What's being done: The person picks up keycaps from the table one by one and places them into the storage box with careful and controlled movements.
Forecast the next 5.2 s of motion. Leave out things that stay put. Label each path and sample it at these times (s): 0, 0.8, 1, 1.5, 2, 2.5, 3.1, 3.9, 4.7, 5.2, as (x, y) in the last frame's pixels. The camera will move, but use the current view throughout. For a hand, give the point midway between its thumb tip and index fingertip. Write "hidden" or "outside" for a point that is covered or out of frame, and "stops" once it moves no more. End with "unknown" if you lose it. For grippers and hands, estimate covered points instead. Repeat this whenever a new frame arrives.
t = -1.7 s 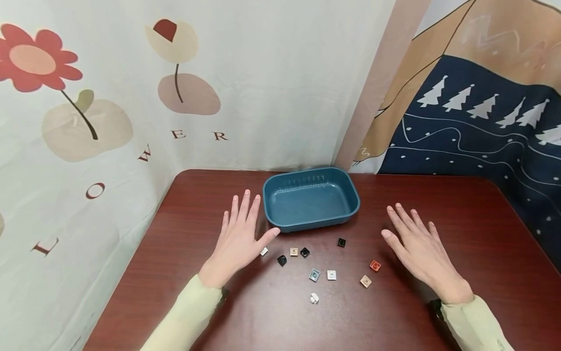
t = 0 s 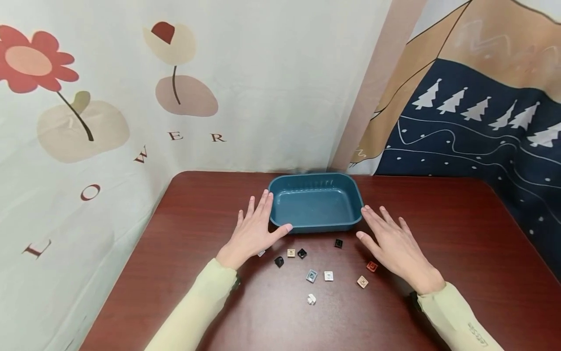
red keycap: (372, 266) (372, 266) (372, 266) (373, 267) (374, 267) (375, 268) (376, 244) (357, 217) (338, 209) (336, 209)
right hand: (353, 222) (362, 245) (361, 257) (361, 272) (367, 274) (369, 271) (365, 244) (348, 220) (327, 211) (324, 211)

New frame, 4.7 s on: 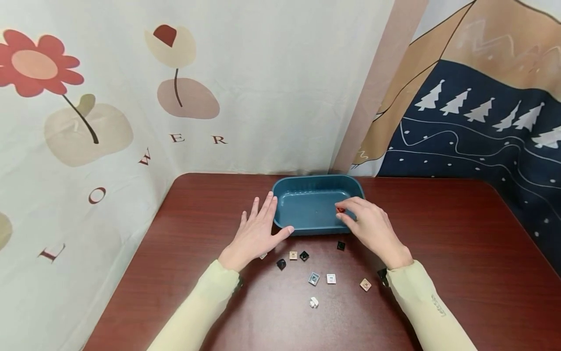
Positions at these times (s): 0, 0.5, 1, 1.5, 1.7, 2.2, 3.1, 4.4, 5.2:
red keycap: (340, 211) (338, 211) (338, 225) stops
tan keycap: (366, 285) (366, 285) (366, 285) (366, 285) (366, 285) (366, 285) hidden hidden (357, 254)
right hand: (329, 213) (326, 213) (330, 208) (338, 223) (339, 232) (336, 251) (337, 283) (349, 284) (345, 257)

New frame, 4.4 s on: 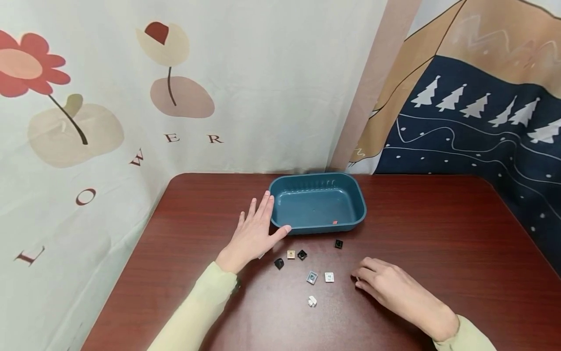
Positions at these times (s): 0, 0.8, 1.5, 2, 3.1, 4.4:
tan keycap: hidden (354, 252) (346, 229) (341, 212) (334, 214) (334, 214)
right hand: (347, 282) (342, 256) (337, 231) (331, 214) (323, 207) (325, 257)

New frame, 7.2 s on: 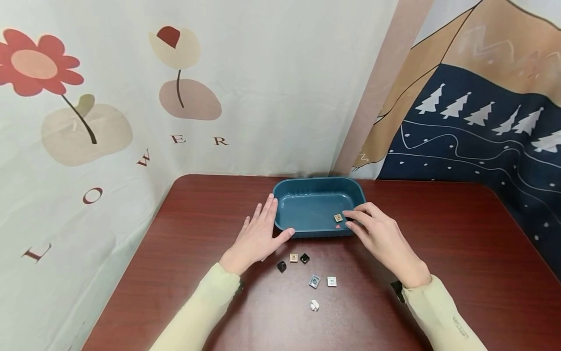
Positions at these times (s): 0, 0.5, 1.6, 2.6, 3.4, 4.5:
black keycap: (348, 219) (340, 214) (335, 216) (331, 224) stops
right hand: (339, 221) (330, 216) (324, 215) (323, 219) (323, 247) (315, 281)

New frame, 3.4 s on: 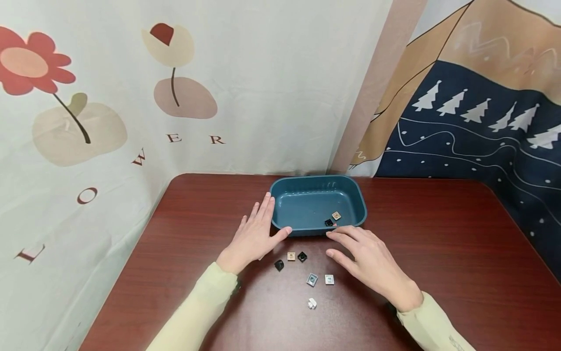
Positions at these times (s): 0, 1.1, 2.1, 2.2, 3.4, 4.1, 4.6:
white keycap: (330, 279) (330, 279) (330, 282) (330, 282) (331, 260) (326, 236) (320, 226)
right hand: (320, 246) (313, 280) (319, 285) (321, 285) (322, 263) (317, 238) (310, 228)

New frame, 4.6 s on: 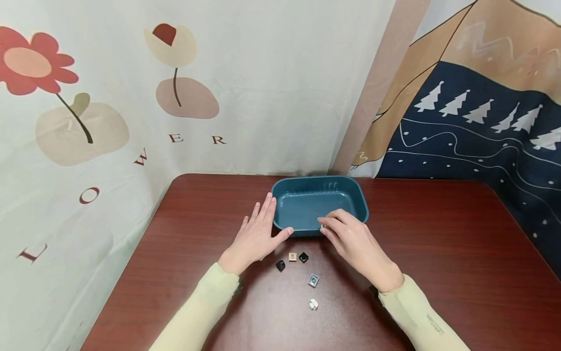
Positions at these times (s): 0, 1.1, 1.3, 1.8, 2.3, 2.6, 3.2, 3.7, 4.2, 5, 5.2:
white keycap: (322, 226) (314, 214) (315, 221) stops
right hand: (312, 228) (305, 212) (304, 210) (314, 215) (338, 226) (342, 234) unknown

